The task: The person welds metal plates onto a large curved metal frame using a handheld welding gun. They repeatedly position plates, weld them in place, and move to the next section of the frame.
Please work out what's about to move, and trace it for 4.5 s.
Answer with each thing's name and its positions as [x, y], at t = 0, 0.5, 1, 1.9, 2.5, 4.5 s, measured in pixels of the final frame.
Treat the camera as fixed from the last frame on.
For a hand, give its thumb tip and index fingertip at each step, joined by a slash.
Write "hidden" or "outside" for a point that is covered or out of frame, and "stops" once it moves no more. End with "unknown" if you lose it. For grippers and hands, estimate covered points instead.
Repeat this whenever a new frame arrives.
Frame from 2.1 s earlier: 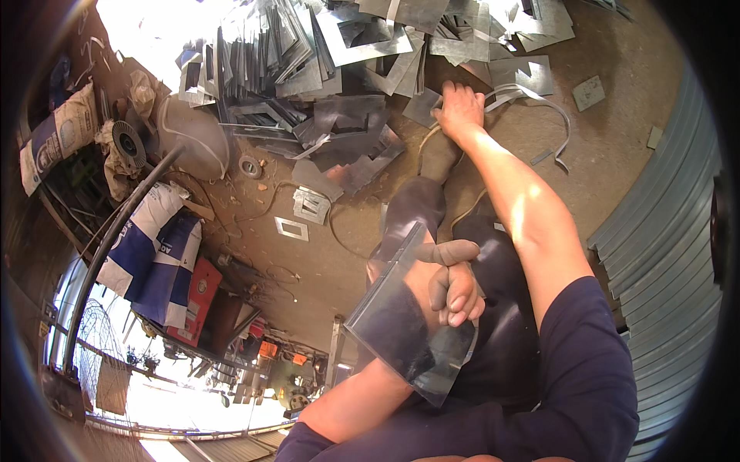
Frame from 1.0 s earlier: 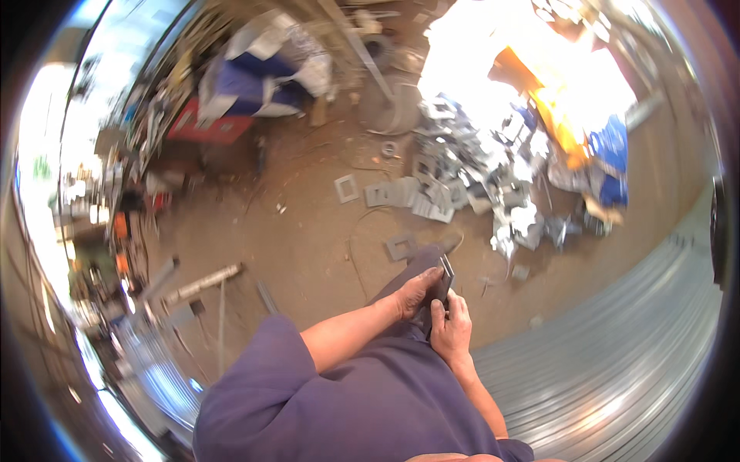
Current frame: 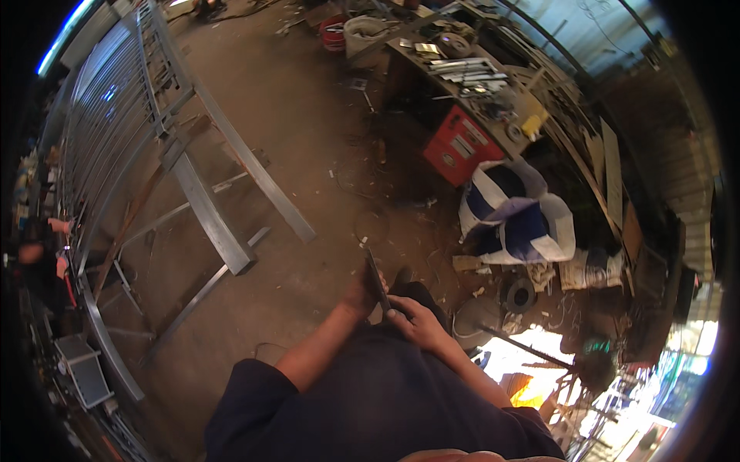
small galvanized metal plate: [377, 283] [350, 186] [318, 83] [165, 101] [165, 124] [165, 124]
stack of galvanized metal plates: [375, 283] [339, 148] [290, 85] [196, 59] [160, 51] [154, 26]
left hand: [364, 262]/[378, 262] [324, 145]/[332, 145] [270, 88]/[278, 83] [182, 71]/[185, 67] [157, 62]/[161, 61] [150, 29]/[153, 28]
right hand: [390, 314]/[389, 297] [370, 154]/[368, 154] [302, 34]/[304, 41] [156, 65]/[154, 69] [159, 38]/[162, 43] [153, 16]/[156, 18]

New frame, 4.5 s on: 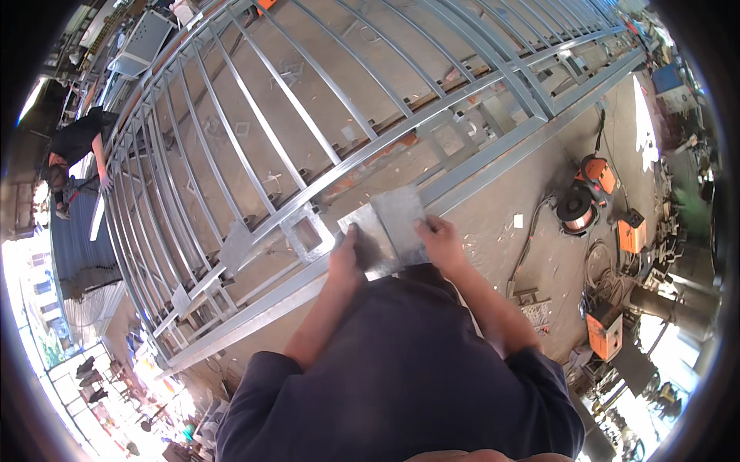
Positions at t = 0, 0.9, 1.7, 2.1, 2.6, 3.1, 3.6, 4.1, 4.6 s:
small galvanized metal plate: [400, 217] [368, 144] stops
stack of galvanized metal plates: [368, 237] [422, 202] [525, 248] [510, 328] [472, 381] [488, 398] [579, 290] [597, 269] [644, 164]
metal spacer jig with crossbars: hidden hidden hidden outside outside outside [579, 389] [656, 294] [621, 164]
left hand: [349, 230]/[359, 233] [401, 182]/[412, 178] [560, 256]/[553, 264] [530, 347]/[521, 350] [496, 402]/[486, 404] [511, 409]/[504, 412] [600, 299]/[599, 291] [604, 262]/[601, 250] [641, 156]/[636, 154]
right hand: [413, 225]/[414, 228] [410, 173]/[397, 169] [449, 396]/[446, 395] outside outside outside [568, 420]/[574, 414] [653, 309]/[644, 297] [662, 163]/[666, 153]

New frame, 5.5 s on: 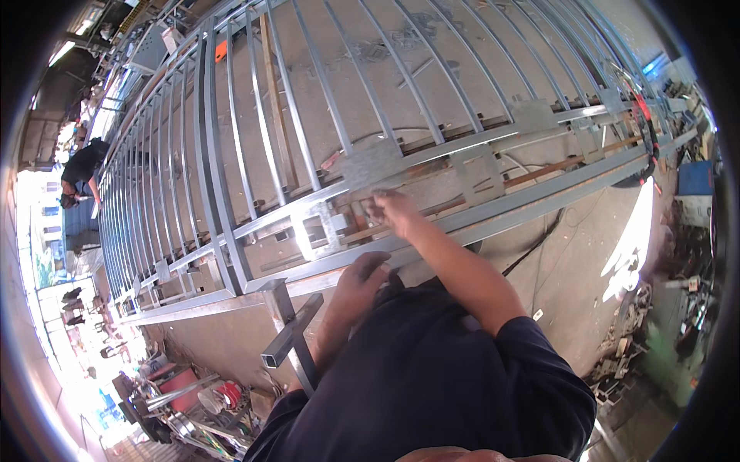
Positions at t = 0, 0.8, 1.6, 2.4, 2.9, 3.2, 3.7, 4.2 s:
small galvanized metal plate: [610, 102] [610, 102] [601, 105] [652, 128] [645, 103] [642, 91] [633, 77] [621, 52]
metal spacer jig with crossbars: [293, 341] [579, 182] [590, 81] [569, 60] [567, 65] [572, 68] [573, 69] [576, 72]
left hand: [387, 270]/[387, 260] [555, 186]/[552, 209] [598, 97]/[579, 85] [572, 50]/[550, 39] [569, 54]/[548, 44] [573, 55]/[551, 46] stops
right hand: [376, 197]/[374, 193] [588, 181]/[585, 169] [602, 111]/[598, 120] [656, 141]/[652, 142] [651, 117]/[647, 118] [649, 102]/[644, 104] [640, 89]/[636, 90] [627, 63]/[623, 63]

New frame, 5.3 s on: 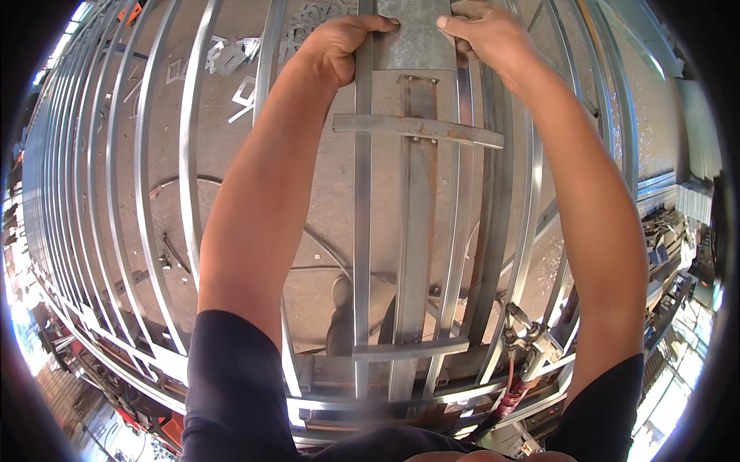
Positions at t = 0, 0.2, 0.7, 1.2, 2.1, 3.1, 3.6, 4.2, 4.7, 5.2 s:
small galvanized metal plate: [414, 35] [409, 37] [407, 39] [405, 40] [414, 38] [413, 29] [402, 34] [399, 42] stops
welding gun with red taped handle: [530, 367] [530, 367] [530, 367] [530, 367] [530, 366] [566, 230] [553, 68] [490, 62] [484, 66] [480, 67]
right hand: [440, 24]/[442, 18] [443, 26]/[449, 25] [432, 38]/[432, 43] [430, 37]/[431, 46] [519, 375]/[531, 367] [680, 335]/[688, 307] [545, 41]/[532, 40] [478, 44]/[475, 43] [465, 43]/[468, 45] [460, 44]/[465, 47]

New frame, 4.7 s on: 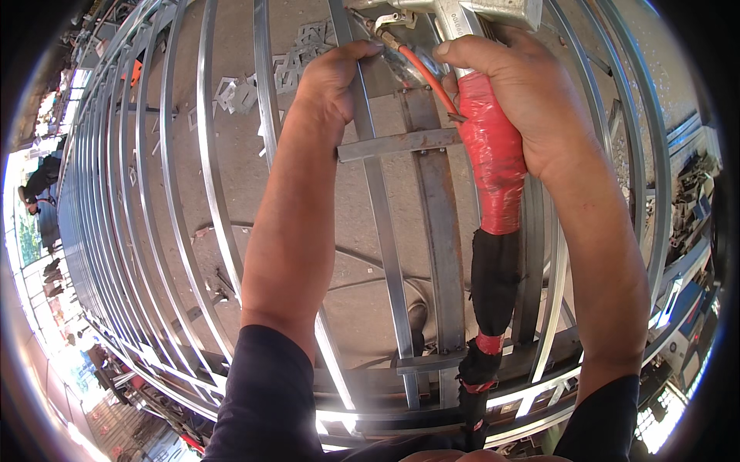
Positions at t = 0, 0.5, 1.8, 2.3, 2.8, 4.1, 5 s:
small galvanized metal plate: [395, 55] [395, 58] [404, 48] [415, 45] [422, 45] stops
welding gun with red taped handle: [471, 64] [465, 66] [473, 26] [260, 76] [270, 115] [471, 233] [227, 201]
left hand: [374, 43]/[381, 45] [373, 41]/[381, 44] [385, 37]/[389, 42] [400, 36]/[392, 46] [400, 38]/[398, 48] [397, 34]/[402, 50] [402, 45]/[409, 54]
right hand: [441, 47]/[449, 45] [436, 49]/[447, 48] [516, 17]/[506, 23] outside/[510, 8] [427, 21]/[470, 32] [563, 168]/[599, 156] [430, 81]/[531, 50]

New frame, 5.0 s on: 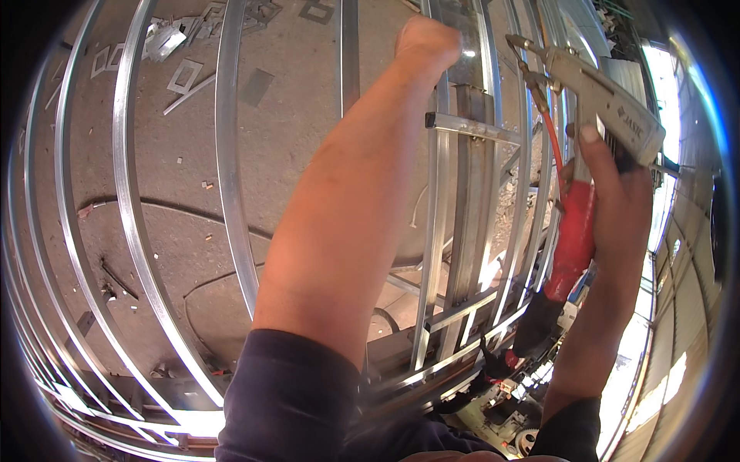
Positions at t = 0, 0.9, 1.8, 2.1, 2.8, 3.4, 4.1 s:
small galvanized metal plate: [465, 49] [435, 35] [425, 38] [421, 40] [426, 43] [434, 46] [444, 42]
welding gun with red taped handle: [590, 159] [566, 196] [541, 189] [545, 191] [552, 190] [556, 191] [654, 155]
left hand: [445, 41]/[439, 48] [425, 1]/[422, 13] outside/[412, 10] outside/[406, 12] [420, 1]/[421, 12] [431, 2]/[432, 10] [445, 26]/[431, 28]
right hand: [585, 129]/[593, 123] [578, 176]/[553, 174] [551, 174]/[524, 166] [554, 172]/[525, 169] [558, 169]/[532, 168] [561, 169]/[536, 169] [672, 138]/[639, 126]

